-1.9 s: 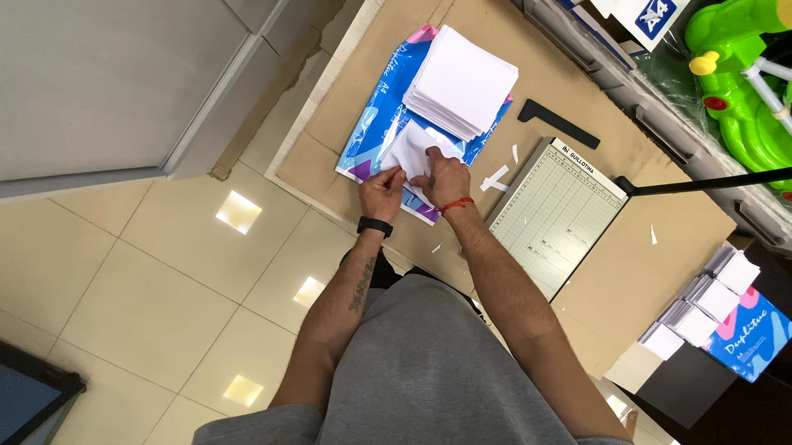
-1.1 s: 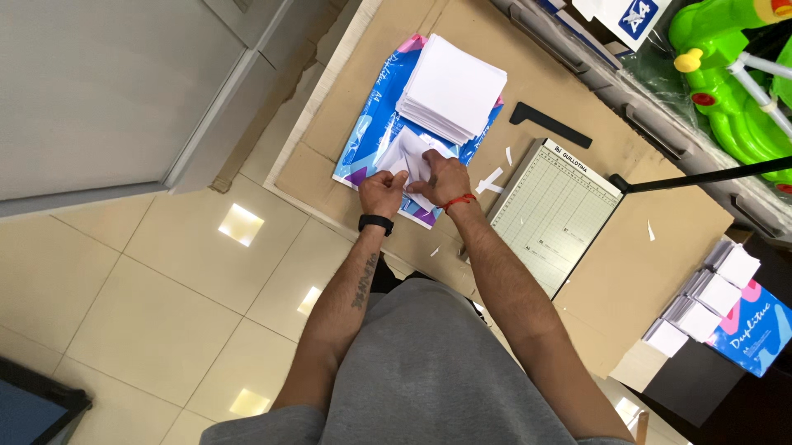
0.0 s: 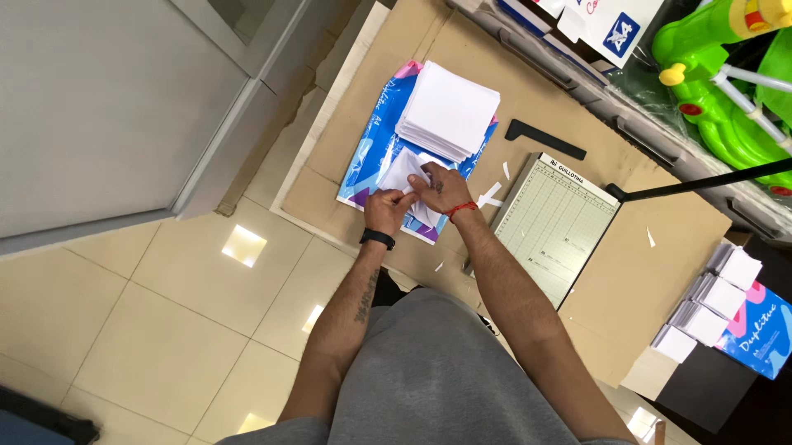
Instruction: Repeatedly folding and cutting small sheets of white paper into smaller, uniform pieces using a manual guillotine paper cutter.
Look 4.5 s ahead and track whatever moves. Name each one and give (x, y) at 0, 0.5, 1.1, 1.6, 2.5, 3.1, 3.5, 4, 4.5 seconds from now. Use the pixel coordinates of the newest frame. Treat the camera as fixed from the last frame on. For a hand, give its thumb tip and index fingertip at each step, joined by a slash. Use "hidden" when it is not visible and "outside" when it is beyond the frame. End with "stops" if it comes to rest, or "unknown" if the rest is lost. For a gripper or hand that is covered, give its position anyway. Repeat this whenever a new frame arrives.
small bunch of white paper sheets: (407, 174) (416, 187) (547, 274) (554, 276) (546, 268) (606, 259) (605, 248) (612, 248) (612, 247)
left hand: (420, 194)/(410, 204) (393, 193)/(362, 180) (522, 254)/(527, 251) (534, 261)/(541, 253) (533, 262)/(538, 257) (571, 245)/(582, 229) (586, 249)/(597, 234) stops
right hand: (408, 177)/(419, 171) (440, 183)/(442, 176) (571, 289)/(579, 286) (573, 285)/(578, 281) (556, 276)/(557, 270) (619, 260)/(618, 262) (611, 243)/(610, 242) (623, 243)/(619, 244) (625, 242)/(621, 243)

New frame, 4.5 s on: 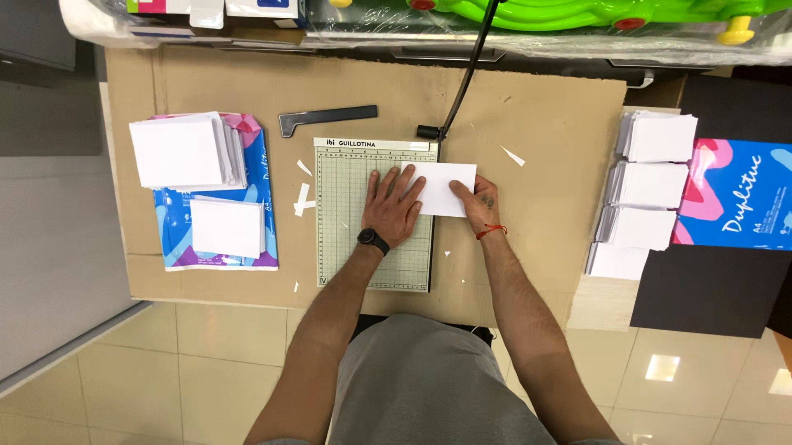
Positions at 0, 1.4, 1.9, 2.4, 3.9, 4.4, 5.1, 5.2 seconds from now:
black guillotine blade lever: (475, 57) (473, 93) (429, 247) (435, 239) (482, 99) stops
small bunch of white paper sheets: (439, 188) (438, 197) (439, 201) (441, 203) (448, 198) stops
left hand: (421, 202)/(426, 178) (424, 209)/(429, 178) (418, 214)/(425, 185) (419, 210)/(426, 182) (408, 258)/(405, 228) (300, 300)/(283, 280) (230, 299)/(217, 285) (232, 290)/(214, 273)
right hand: (443, 178)/(447, 179) (476, 1)/outside (415, 330)/(424, 325) (451, 259)/(475, 256) (464, 204)/(473, 207) (283, 266)/(290, 259) (212, 266)/(203, 239) (211, 253)/(195, 227)

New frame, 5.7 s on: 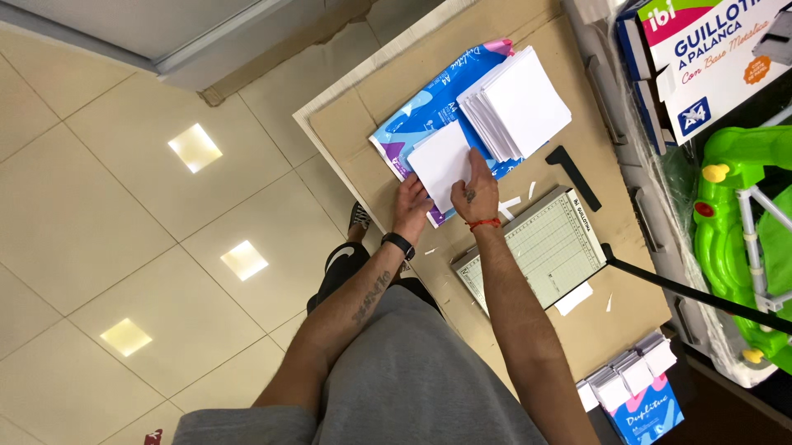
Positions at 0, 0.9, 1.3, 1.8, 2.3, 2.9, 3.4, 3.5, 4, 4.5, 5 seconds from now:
small bunch of white paper sheets: (442, 163) (445, 161) (443, 158) (441, 156) (530, 200) (529, 290) (527, 291) (529, 292) (517, 304) (535, 298) (529, 280)
left hand: (437, 195)/(417, 165) (414, 203)/(403, 177) (410, 199)/(403, 173) (406, 186)/(397, 163) (482, 230)/(480, 205) (539, 282)/(546, 281) (551, 287)/(555, 288) (557, 287)/(560, 288) (558, 300)/(576, 305) (551, 300)/(551, 291) (542, 276)/(552, 275)
right hand: (461, 183)/(470, 147) (435, 192)/(445, 162) (427, 190)/(446, 159) (437, 185)/(442, 158) (540, 210)/(547, 204) (546, 312)/(558, 310) (549, 318)/(556, 314) (551, 317)/(556, 315) (546, 322)/(547, 320) (559, 315)/(560, 313) (550, 302)/(556, 297)

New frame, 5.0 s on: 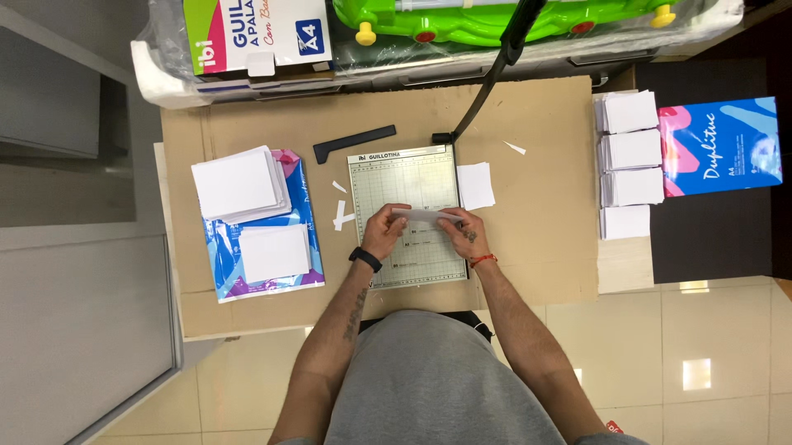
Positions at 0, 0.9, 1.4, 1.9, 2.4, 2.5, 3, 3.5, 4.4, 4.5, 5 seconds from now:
black guillotine blade lever: (497, 68) (497, 68) (497, 68) (497, 68) (497, 68) (497, 68) (497, 68) (497, 68) (487, 55) (489, 70) (457, 224)
small bunch of white paper sheets: (426, 216) (440, 210) (439, 222) (435, 253) (450, 184) (450, 183) (450, 184) (450, 185) (458, 175) (457, 178) (461, 184)
left hand: (403, 216)/(410, 206) (418, 206)/(416, 205) (424, 226)/(423, 237) (432, 236)/(419, 242) (433, 193)/(439, 173) (435, 192)/(440, 173) (439, 192)/(441, 172) (439, 194)/(441, 174) (444, 187)/(446, 166) (444, 189)/(445, 168) (442, 193)/(443, 171)
right hand: (436, 220)/(435, 212) (450, 207)/(455, 204) (440, 232)/(445, 226) (447, 239)/(448, 238) (460, 179)/(461, 183) (460, 177)/(461, 181) (461, 175)/(462, 179) (464, 180)/(464, 183) outside (496, 12)/(519, 8) (460, 309)/(468, 316)

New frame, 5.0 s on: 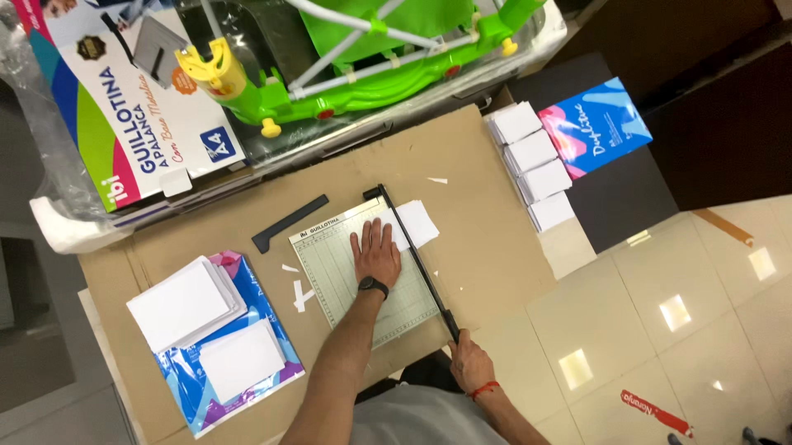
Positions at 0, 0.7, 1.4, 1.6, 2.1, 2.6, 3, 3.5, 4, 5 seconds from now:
black guillotine blade lever: (418, 262) (409, 175) (407, 125) stops
small bunch of white paper sheets: (241, 360) (241, 360) (241, 360) (241, 360) (241, 360) (241, 360) (241, 360) (241, 360) (224, 357) (213, 366)
left hand: (394, 240)/(389, 220) (395, 237)/(389, 216) (396, 238)/(383, 217) (399, 239)/(395, 217) (405, 243)/(395, 219) (390, 276)/(379, 249) (311, 388)/(303, 375) (269, 423)/(266, 412) (243, 420)/(238, 409) (216, 399)/(210, 395)
right hand: (449, 341)/(459, 345) (418, 173)/(430, 148) (400, 175)/(404, 168) (400, 226)/(403, 222) (429, 225)/(441, 227) (412, 282)/(425, 283) (284, 372)/(276, 357) (242, 394)/(226, 375) (240, 378)/(222, 365) (219, 400)/(212, 362)

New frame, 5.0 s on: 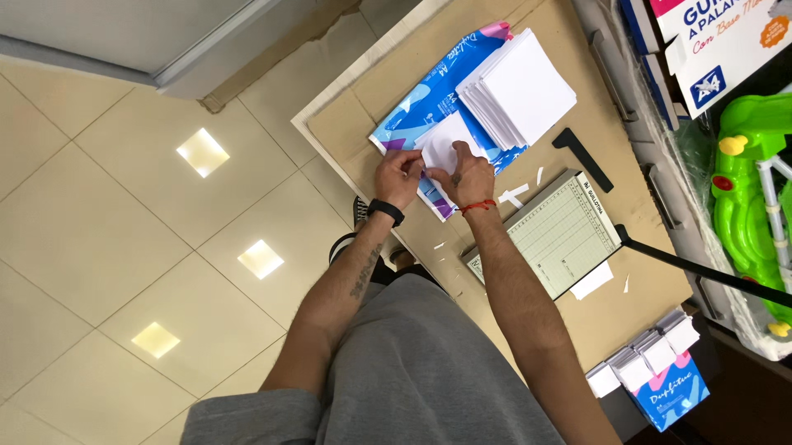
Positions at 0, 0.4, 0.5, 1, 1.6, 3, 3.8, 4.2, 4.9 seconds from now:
small bunch of white paper sheets: (445, 146) (446, 147) (446, 147) (446, 147) (448, 148) (443, 148) (547, 283) (535, 277) (563, 302)
left hand: (419, 163)/(422, 155) (423, 160)/(425, 156) (422, 160)/(424, 157) (418, 158)/(421, 159) (415, 159)/(420, 159) (396, 178)/(392, 157) (546, 269)/(556, 270) (539, 267)/(543, 265) (566, 305)/(554, 274)
right hand: (425, 170)/(455, 147) (423, 174)/(452, 146) (425, 174)/(452, 147) (425, 174)/(452, 147) (437, 170)/(454, 143) (445, 163)/(451, 155) (556, 304)/(569, 304) (542, 293)/(550, 289) (573, 313)/(574, 312)

